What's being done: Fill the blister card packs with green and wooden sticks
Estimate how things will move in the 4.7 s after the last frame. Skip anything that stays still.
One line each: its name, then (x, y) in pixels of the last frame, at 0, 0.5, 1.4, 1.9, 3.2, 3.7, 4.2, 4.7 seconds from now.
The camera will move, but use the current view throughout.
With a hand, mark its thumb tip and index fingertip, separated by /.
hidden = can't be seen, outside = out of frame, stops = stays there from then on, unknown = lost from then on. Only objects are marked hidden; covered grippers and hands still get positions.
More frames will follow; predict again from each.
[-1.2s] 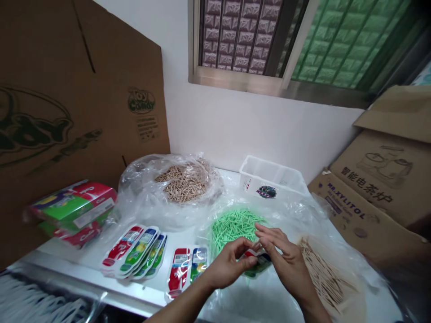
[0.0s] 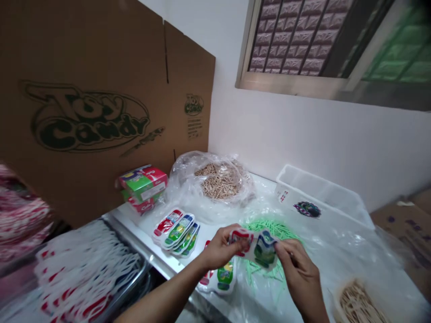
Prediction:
red and green twin blister pack: (255, 247) (178, 227) (175, 224) stops
red and green twin blister pack: (217, 272) (217, 272) (214, 264) (234, 271) (255, 259) (271, 220) (281, 225) (283, 228)
bunch of green sticks: hidden hidden hidden hidden hidden (277, 232) (290, 240) (297, 247)
left hand: (248, 241)/(249, 242) (177, 218)/(177, 206) (205, 245)/(204, 249) (243, 261)/(239, 257) (262, 239)/(259, 249) (271, 221)/(275, 223) (279, 221)/(282, 223) (286, 226)/(282, 233)
right hand: (277, 249)/(273, 249) (189, 222)/(190, 223) (230, 263)/(233, 257) (249, 266)/(243, 268) (276, 230)/(274, 231) (284, 240)/(279, 240) (294, 229)/(285, 234) (296, 247)/(291, 249)

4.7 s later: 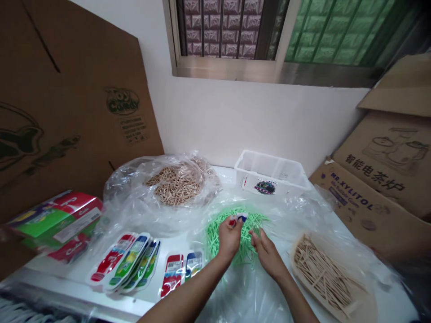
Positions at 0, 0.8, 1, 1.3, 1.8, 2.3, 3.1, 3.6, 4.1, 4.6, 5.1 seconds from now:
red and green twin blister pack: (239, 221) (237, 242) (238, 250) (244, 262) (236, 277) (240, 280) (239, 285) (238, 285) (235, 268) (229, 261) (226, 254)
bunch of green sticks: (255, 233) (250, 239) (251, 246) (250, 248) hidden hidden hidden hidden hidden hidden hidden
left hand: (242, 218)/(240, 225) (244, 243)/(243, 237) (239, 250)/(245, 242) (240, 265)/(251, 259) (248, 254)/(241, 261) (248, 255)/(247, 263) (248, 258)/(249, 261) (249, 258)/(249, 263) (251, 262)/(245, 264) (243, 262)/(235, 252) (239, 264)/(234, 250)
right hand: (254, 234)/(251, 237) (254, 248)/(254, 251) (255, 256)/(254, 257) (260, 259)/(248, 241) (248, 245)/(250, 251) (249, 243)/(247, 241) (249, 245)/(250, 242) (254, 246)/(252, 241) (296, 247)/(289, 240) (265, 253)/(263, 252) (275, 248)/(271, 251)

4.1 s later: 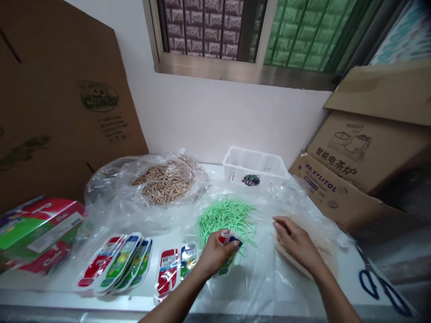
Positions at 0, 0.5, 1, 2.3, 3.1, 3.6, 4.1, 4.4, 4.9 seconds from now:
red and green twin blister pack: (228, 250) (221, 246) (219, 241) (231, 259) (239, 233) (285, 215) (273, 214) (266, 213) (246, 227)
bunch of wooden sticks: hidden hidden hidden hidden (308, 236) (291, 229) (291, 226) (278, 226) (259, 222)
left hand: (241, 243)/(236, 246) (234, 244)/(226, 238) (231, 247)/(226, 236) (239, 241)/(238, 247) (242, 217)/(244, 225) (284, 204)/(288, 213) unknown
right hand: (277, 226)/(272, 222) (253, 238)/(251, 238) (261, 232)/(258, 235) (301, 241)/(301, 239) (312, 235)/(305, 233) (301, 236)/(290, 233) (295, 220)/(288, 220) (274, 226)/(266, 226) (266, 230)/(267, 234)

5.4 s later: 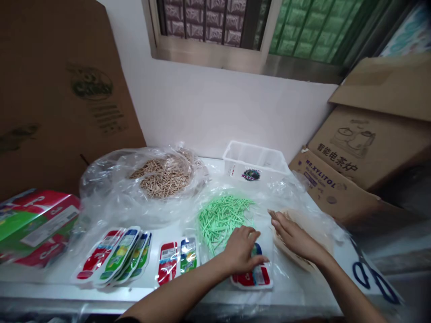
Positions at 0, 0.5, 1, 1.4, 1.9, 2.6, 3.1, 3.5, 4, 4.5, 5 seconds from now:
red and green twin blister pack: (253, 267) (249, 260) (251, 247) (240, 243) (239, 240) (235, 235) (232, 238) (242, 245) (239, 262) stops
bunch of wooden sticks: (271, 214) (279, 236) (261, 227) (247, 226) (249, 226) (247, 227) (248, 236) (243, 231) (237, 224) stops
left hand: (268, 262)/(260, 235) (261, 286)/(261, 285) (251, 240)/(248, 234) (247, 240)/(244, 244) (242, 232)/(237, 243) (240, 235)/(239, 236) (237, 240)/(236, 237) (246, 251)/(244, 249) (238, 235)/(239, 240) (239, 235)/(240, 241) (239, 237)/(239, 244)
right hand: (272, 223)/(266, 221) (282, 245)/(275, 235) (266, 238)/(263, 241) (256, 231)/(254, 237) (252, 233)/(251, 239) (251, 234)/(249, 239) (255, 241)/(257, 246) (255, 241)/(242, 233) (240, 228)/(242, 237) (241, 226)/(239, 233) (242, 227)/(240, 229)

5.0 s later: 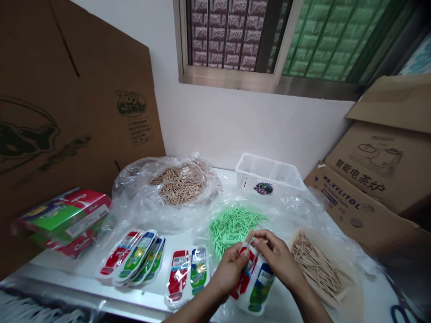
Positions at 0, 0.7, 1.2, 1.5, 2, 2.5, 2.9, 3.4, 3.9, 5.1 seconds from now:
red and green twin blister pack: (253, 279) (253, 280) (253, 271) (250, 266) (233, 244) (171, 242) (135, 257) (129, 254) stops
red and green twin blister pack: (188, 273) (188, 273) (188, 273) (188, 273) (188, 273) (188, 273) (188, 273) (187, 279) (176, 281) (220, 238)
left hand: (252, 250)/(252, 258) (252, 250)/(254, 257) (252, 251)/(251, 259) (252, 255)/(253, 258) (230, 259)/(229, 236) (170, 240)/(164, 226) (130, 251)/(124, 233) (181, 263)/(174, 264) (167, 267)/(174, 259) (225, 224)/(225, 226)
right hand: (256, 240)/(253, 241) (255, 238)/(252, 236) (257, 241)/(255, 239) (254, 249)/(248, 235) (249, 246)/(246, 249) (186, 241)/(191, 249) (155, 245)/(156, 249) (198, 278)/(197, 280) (197, 275)/(198, 269) (243, 243)/(250, 244)

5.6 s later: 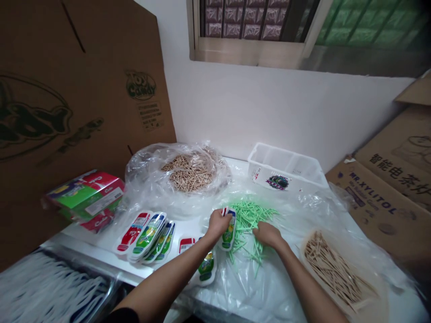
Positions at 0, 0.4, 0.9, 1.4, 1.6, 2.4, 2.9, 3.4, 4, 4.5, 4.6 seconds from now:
red and green twin blister pack: (228, 229) (241, 219) (259, 206) (254, 209) (254, 213) (249, 229) (248, 232) (246, 231) (250, 242) (247, 256) (249, 257)
bunch of green sticks: (256, 229) (262, 223) (264, 217) (269, 219) (267, 220) (260, 226) (260, 231) (258, 229) hidden hidden hidden
right hand: (255, 228)/(257, 230) (262, 226)/(259, 228) (260, 221)/(262, 222) (264, 216)/(259, 213) (262, 220)/(257, 219) (268, 234)/(267, 237) (264, 238)/(266, 242) (267, 235)/(266, 238) (269, 245)/(256, 231) (260, 229)/(263, 236) (261, 229)/(262, 235)

